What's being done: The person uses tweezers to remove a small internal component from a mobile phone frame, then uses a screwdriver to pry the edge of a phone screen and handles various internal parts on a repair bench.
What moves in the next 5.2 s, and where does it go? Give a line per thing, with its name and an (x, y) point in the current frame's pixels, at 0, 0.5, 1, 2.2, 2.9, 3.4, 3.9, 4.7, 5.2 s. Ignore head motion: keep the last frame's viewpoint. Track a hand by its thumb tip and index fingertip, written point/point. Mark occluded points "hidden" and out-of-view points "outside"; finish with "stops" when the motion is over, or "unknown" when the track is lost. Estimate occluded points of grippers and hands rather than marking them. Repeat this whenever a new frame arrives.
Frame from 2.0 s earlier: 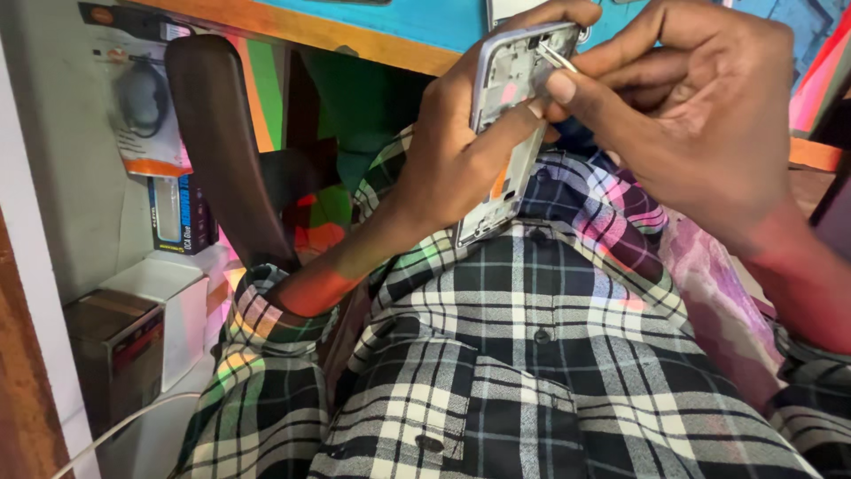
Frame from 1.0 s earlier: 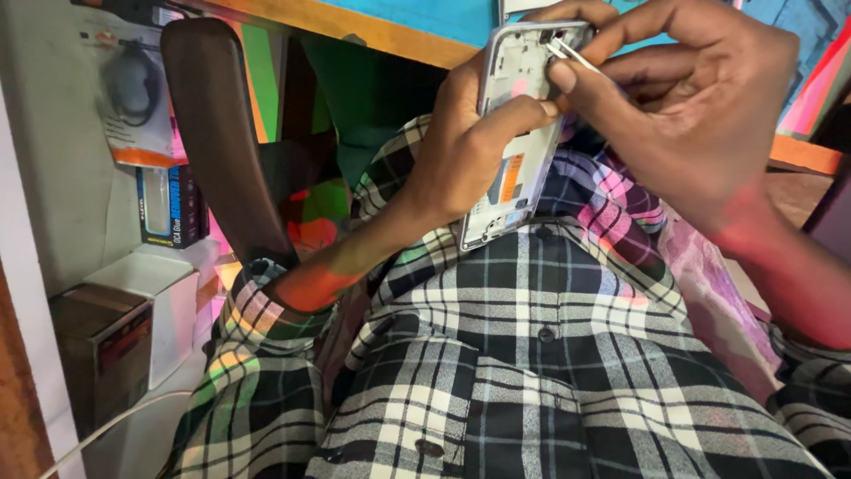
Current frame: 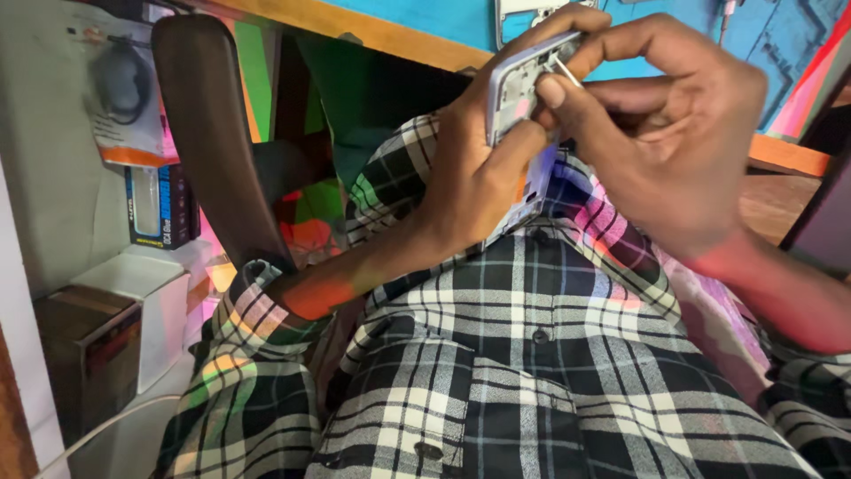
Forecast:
phone frame with orange sticker: (529, 130) (536, 131) (536, 135) (543, 143) (534, 147) (516, 129) (513, 124) (499, 109) (495, 109)
metal tweezers: (569, 76) (570, 70) (574, 71) (619, 78) (655, 70) (681, 64) hidden hidden (715, 104)
small dark phone component: hidden hidden hidden hidden hidden (619, 53) (599, 51) (570, 51) (566, 55)
left hand: (537, 123)/(570, 42) (538, 124)/(565, 41) (536, 139)/(566, 45) (561, 134)/(584, 49) (561, 109)/(588, 46) (527, 81)/(559, 77) (544, 84)/(530, 24) (552, 78)/(553, 56) (551, 76)/(554, 53)
right hand: (556, 86)/(575, 58) (556, 88)/(571, 62) (574, 80)/(579, 53) (590, 83)/(613, 66) (584, 83)/(595, 63) (616, 70)/(632, 69) (616, 54)/(611, 50) (650, 39)/(635, 47) (696, 54)/(690, 65)

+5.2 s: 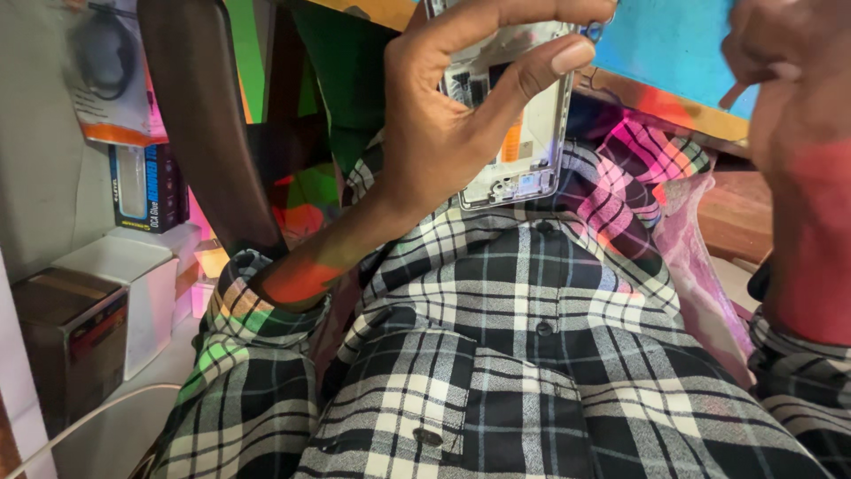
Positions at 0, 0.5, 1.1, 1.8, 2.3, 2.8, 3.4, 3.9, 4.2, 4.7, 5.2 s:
phone frame with orange sticker: (513, 88) (511, 86) (505, 84) (498, 86) (500, 85) (494, 81) (503, 43) (525, 23) (496, 53) outside outside
metal tweezers: (734, 93) (704, 100) (661, 111) (675, 80) (679, 110) (711, 89) (658, 127) (678, 106) hidden hidden hidden
small dark phone component: (593, 31) (596, 43) (599, 68) (593, 66) (588, 73) (596, 73) (585, 83) (604, 67) outside outside hidden
left hand: (575, 54)/(581, 28) (579, 57)/(583, 30) (590, 77)/(590, 47) (570, 68)/(577, 46) (564, 63)/(575, 53) (576, 59)/(575, 42) (570, 75)/(565, 56) (568, 71)/(584, 48) outside outside outside
right hand: (719, 39)/(710, 51) (612, 107)/(627, 67) (627, 69)/(608, 72) (603, 78)/(628, 60) (600, 88)/(624, 70) (613, 78)/(630, 52) (584, 93)/(611, 67) (604, 75)/(618, 45) outside outside outside

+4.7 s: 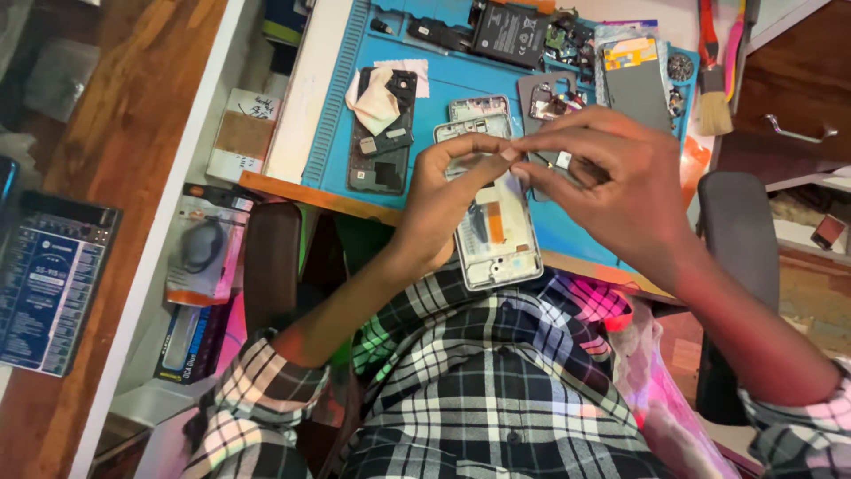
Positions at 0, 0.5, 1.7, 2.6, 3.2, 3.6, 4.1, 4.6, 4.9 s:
phone frame with orange sticker: (488, 206) (446, 143) (464, 127) (498, 105) (493, 107) (496, 108) (499, 113) (502, 98) (505, 97)
metal tweezers: hidden hidden (568, 176) (557, 170) (552, 181) (559, 196) (559, 200) (564, 190) (566, 191)
left hand: (506, 160)/(515, 156) (438, 75)/(465, 72) (458, 105)/(395, 32) (502, 153)/(489, 95) (485, 148)/(487, 94) (485, 147)/(486, 97) (441, 106)/(468, 61) (440, 99)/(382, 31) (446, 95)/(418, 43)
right hand: (519, 178)/(517, 142) (537, 62)/(530, 45) (516, 197)/(534, 208) (520, 172)/(542, 199) (514, 186)/(530, 201) (520, 177)/(523, 194) (535, 161)/(518, 177) (537, 153)/(523, 171) (537, 156)/(526, 172)

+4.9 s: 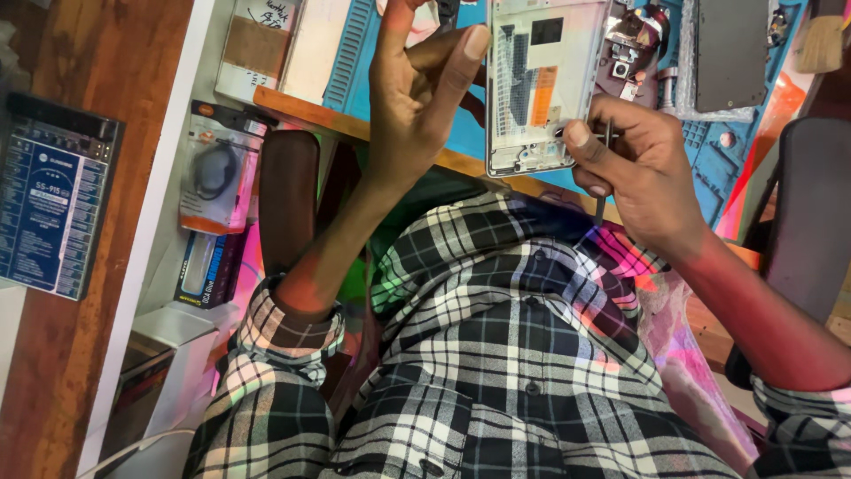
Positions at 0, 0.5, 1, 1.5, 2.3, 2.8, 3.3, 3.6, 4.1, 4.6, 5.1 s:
phone frame with orange sticker: (544, 56) (540, 57) (566, 51) (559, 58) (560, 66) (557, 64) (539, 51) (438, 38) (430, 47) stops
phone frame with black and blue tape: (509, 129) (509, 129) (509, 129) (509, 129) (509, 129) (509, 129) (509, 129) (509, 129) (509, 129) (559, 78) (574, 63)
metal tweezers: (605, 170) (604, 170) (639, 157) (629, 160) (630, 161) (638, 161) (647, 127) (654, 131) (601, 124) (604, 142) (607, 161)
thin copper flex cable: hidden hidden hidden hidden hidden hidden hidden (537, 80) (537, 80) (559, 65) (539, 65)
left hand: (474, 52)/outside (474, 50)/outside (478, 64)/outside (487, 68)/outside (501, 88)/(497, 72) (487, 67)/outside (477, 65)/(451, 3) (398, 6)/(395, 32) (405, 24)/(393, 36) (418, 37)/(402, 11) (435, 38)/outside
right hand: (574, 128)/(559, 147) (570, 130)/(563, 150) (614, 105)/(604, 128) (606, 112)/(591, 129) (598, 114)/(598, 145) (600, 114)/(598, 143) (601, 109)/(593, 81) (591, 123)/(604, 124) (565, 128)/(581, 134) (590, 109)/(610, 100) (607, 99)/(620, 100)

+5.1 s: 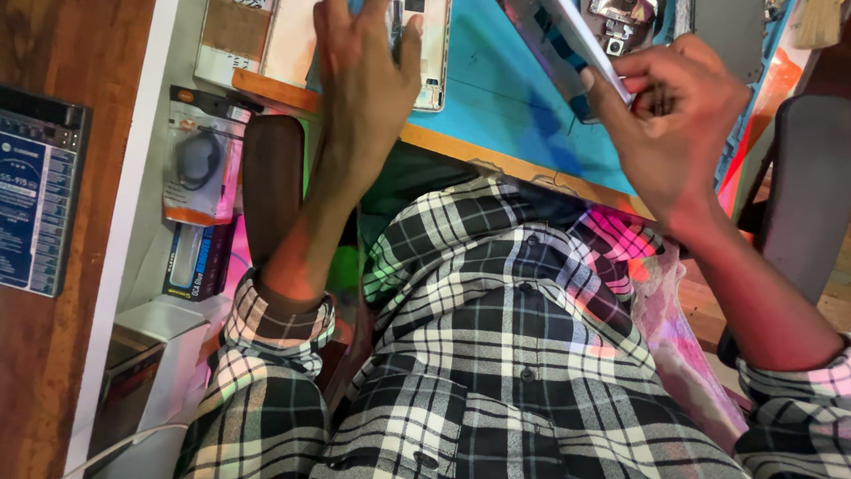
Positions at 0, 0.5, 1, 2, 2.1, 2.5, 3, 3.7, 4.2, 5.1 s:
phone frame with orange sticker: (415, 29) (408, 55) stops
phone frame with black and blue tape: (564, 40) (514, 58) (435, 57) (482, 137) (487, 139) (482, 195) (475, 200) (474, 200) (473, 202) (468, 205)
metal tweezers: (599, 144) (602, 165) (536, 98) (517, 95) (515, 95) (504, 93) stops
thin copper flex cable: (529, 45) (508, 45) (430, 31) (489, 120) (496, 122) (502, 128) hidden hidden hidden hidden
left hand: (419, 18)/outside (407, 27)/(491, 2) outside (484, 113)/(484, 39) (488, 118)/(497, 43) (516, 110)/(551, 121) (504, 100)/(533, 159) (473, 81)/(535, 127) (491, 89)/(541, 178) (504, 105)/(538, 173)
right hand: (598, 80)/(612, 80) (574, 97)/(572, 102) (519, 80)/(521, 38) (504, 131)/(507, 114) (511, 130)/(517, 115) (543, 123)/(528, 118) (539, 139)/(528, 135) (518, 142)/(521, 123) (545, 138)/(542, 124) (561, 140)/(569, 132)

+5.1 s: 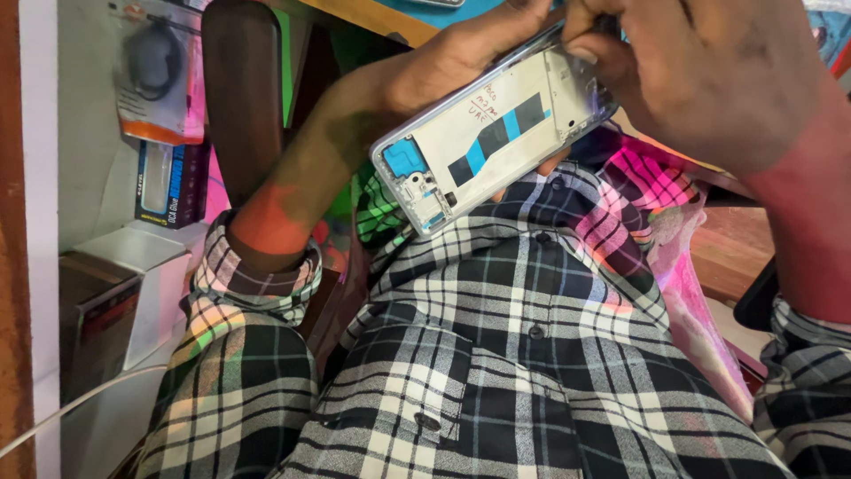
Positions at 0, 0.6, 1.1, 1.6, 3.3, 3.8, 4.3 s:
phone frame with black and blue tape: (495, 130) (494, 131) (497, 129) (521, 85) (518, 68) (511, 67) (504, 67)
thin copper flex cable: hidden hidden hidden (631, 17) (657, 20) (622, 20) (589, 19)
left hand: outside/(578, 99) (548, 1)/(574, 123) (553, 4)/(580, 125) (533, 19)/(522, 41) (535, 18)/(551, 5) unknown
right hand: (615, 53)/(628, 41) (618, 52)/(640, 27) (617, 44)/(641, 21) (678, 11)/(647, 34) (639, 71)/(648, 43) (612, 68)/(637, 52) (639, 65)/(642, 54)

